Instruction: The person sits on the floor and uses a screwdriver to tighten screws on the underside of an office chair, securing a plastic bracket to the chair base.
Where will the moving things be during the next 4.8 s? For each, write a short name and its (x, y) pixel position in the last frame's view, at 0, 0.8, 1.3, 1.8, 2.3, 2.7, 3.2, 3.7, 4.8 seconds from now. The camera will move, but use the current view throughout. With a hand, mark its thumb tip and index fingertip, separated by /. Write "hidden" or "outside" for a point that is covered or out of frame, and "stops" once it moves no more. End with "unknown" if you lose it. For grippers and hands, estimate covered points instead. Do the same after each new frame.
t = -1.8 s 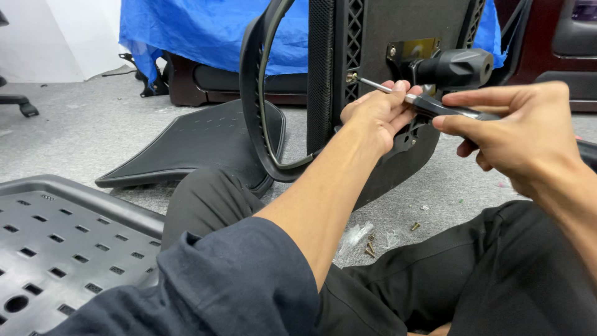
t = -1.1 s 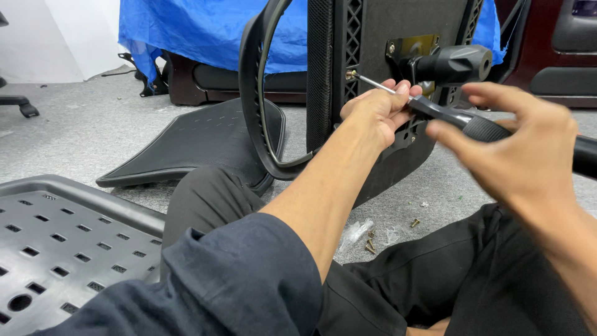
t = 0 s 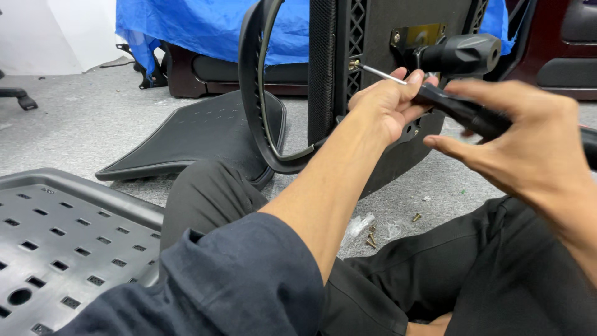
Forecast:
black-handled screwdriver: (437, 98) (431, 98) (435, 93) (428, 100) (435, 89) (436, 87) (428, 101) (433, 86) (431, 97)
left hand: (417, 80)/(407, 73) (407, 75)/(405, 70) (406, 74)/(402, 71) (408, 82)/(403, 72) (409, 71)/(403, 68) (413, 69)/(408, 71) (399, 76)/(401, 72) (406, 67)/(405, 74) (400, 75)/(394, 73)
right hand: (435, 142)/(455, 87) (466, 87)/(435, 109) (444, 113)/(453, 89) (479, 85)/(438, 113) (431, 135)/(467, 49) (452, 92)/(457, 86) (465, 88)/(439, 112) (450, 99)/(469, 97) (427, 136)/(459, 56)

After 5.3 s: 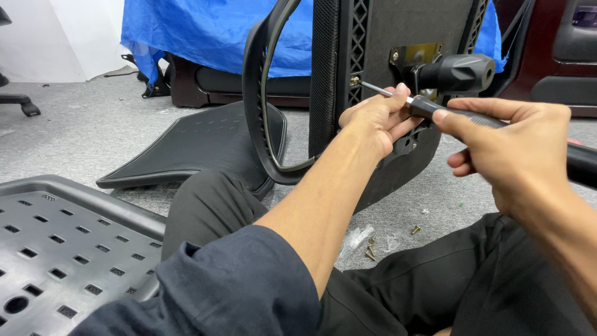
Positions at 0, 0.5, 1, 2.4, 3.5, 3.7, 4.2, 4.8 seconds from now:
black-handled screwdriver: (431, 109) (423, 121) (426, 126) (425, 117) (426, 111) (425, 115) (427, 125) (429, 109)
left hand: (404, 89)/(400, 92) (401, 93)/(395, 101) (399, 97)/(397, 95) (394, 86)/(408, 98) (402, 84)/(417, 94) (401, 86)/(413, 93) (408, 93)/(417, 100) (417, 80)/(421, 95)
right hand: (444, 116)/(453, 111) (459, 133)/(415, 135) (488, 97)/(469, 114) (460, 113)/(424, 111) (429, 123)/(452, 136) (444, 108)/(445, 133) (446, 125)/(431, 124) (429, 116)/(447, 99)

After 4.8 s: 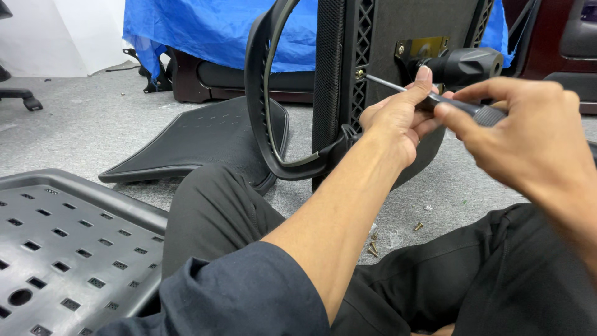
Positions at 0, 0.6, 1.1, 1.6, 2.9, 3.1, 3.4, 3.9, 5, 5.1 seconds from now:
black-handled screwdriver: (438, 103) (433, 114) (432, 116) (437, 104) (437, 108) (436, 110) (437, 109) (430, 121) (437, 105) (437, 105)
left hand: (426, 73)/(429, 88) (421, 86)/(416, 88) (417, 85)/(413, 89) (421, 75)/(414, 83) (430, 79)/(415, 86) (434, 79)/(418, 92) (428, 83)/(414, 95) (416, 89)/(415, 90) (417, 75)/(417, 85) (414, 78)/(419, 85)
right hand: (438, 110)/(458, 93) (459, 112)/(464, 130) (462, 89)/(447, 121) (441, 113)/(464, 111) (447, 122)/(478, 81) (459, 100)/(463, 117) (475, 102)/(447, 124) (458, 133)/(453, 134) (466, 93)/(433, 114) (474, 106)/(436, 96)

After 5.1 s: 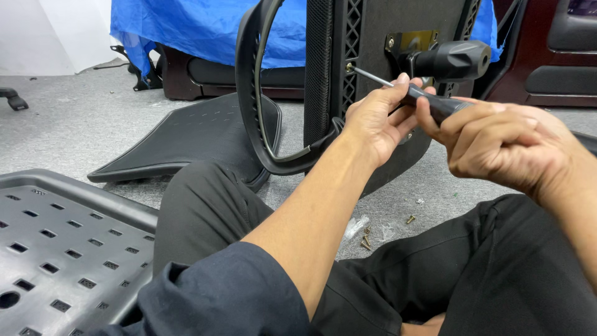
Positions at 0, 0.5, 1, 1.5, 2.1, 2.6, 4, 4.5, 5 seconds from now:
black-handled screwdriver: (429, 101) (427, 110) (424, 111) (424, 101) (426, 114) (426, 105) (425, 110) stops
left hand: (406, 75)/(411, 81) (411, 84)/(410, 87) (412, 81)/(405, 91) (406, 74)/(413, 75) (414, 84)/(406, 86) (415, 71)/(404, 87) (418, 75)/(410, 90) (401, 81)/(409, 85) (412, 82)/(408, 91)
right hand: (465, 101)/(427, 92) (477, 86)/(509, 89) (431, 130)/(453, 121) (456, 110)/(458, 92) (463, 91)/(519, 75) (453, 100)/(448, 132) (443, 112)/(438, 136) (458, 113)/(435, 101) (422, 143)/(463, 111)

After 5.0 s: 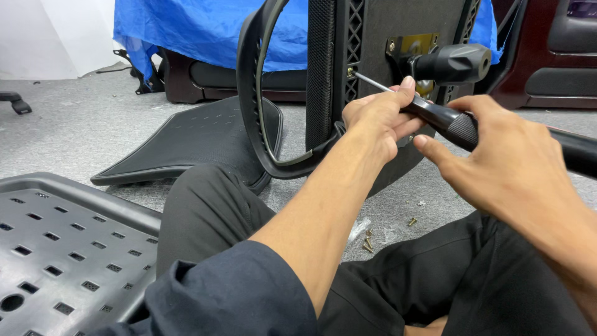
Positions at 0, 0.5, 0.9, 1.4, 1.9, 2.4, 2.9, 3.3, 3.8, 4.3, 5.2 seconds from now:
black-handled screwdriver: (424, 109) (415, 105) (417, 106) (424, 107) (423, 103) (419, 116) (416, 119) (422, 106) (416, 108) (424, 97) (420, 99)
left hand: (411, 81)/(408, 90) (389, 74)/(397, 90) (399, 82)/(407, 87) (406, 82)/(409, 89) (407, 75)/(410, 92) (404, 87)/(409, 90) (412, 88)/(406, 95) (402, 77)/(408, 90) (404, 87)/(407, 89) (416, 72)/(409, 85) (406, 77)/(401, 84)
right hand: (422, 142)/(463, 110) (436, 93)/(417, 125) (444, 116)/(437, 98) (431, 138)/(497, 72) (445, 103)/(444, 129) (453, 121)/(430, 125) (417, 150)/(443, 132) (445, 93)/(430, 125) (438, 103)/(417, 110) (432, 111)/(457, 107) (430, 99)/(453, 97)

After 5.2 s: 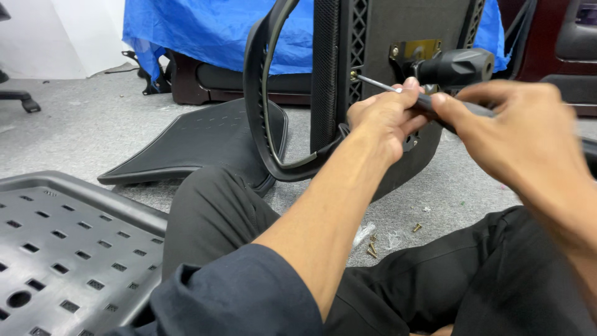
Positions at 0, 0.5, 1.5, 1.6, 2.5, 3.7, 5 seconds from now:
black-handled screwdriver: (429, 104) (436, 94) (441, 96) (440, 93) (441, 98) (437, 98) (436, 106)
left hand: (415, 81)/(410, 88) (365, 104)/(305, 71) (359, 117)/(314, 82) (356, 119)/(319, 85) (358, 121)/(338, 91) (357, 123)/(334, 89) (356, 121)/(337, 94)
right hand: (439, 103)/(463, 102) (448, 114)/(471, 90) (458, 114)/(483, 90) (456, 104)/(478, 91) (463, 104)/(474, 112) (458, 123)/(483, 97) (446, 107)/(456, 134)

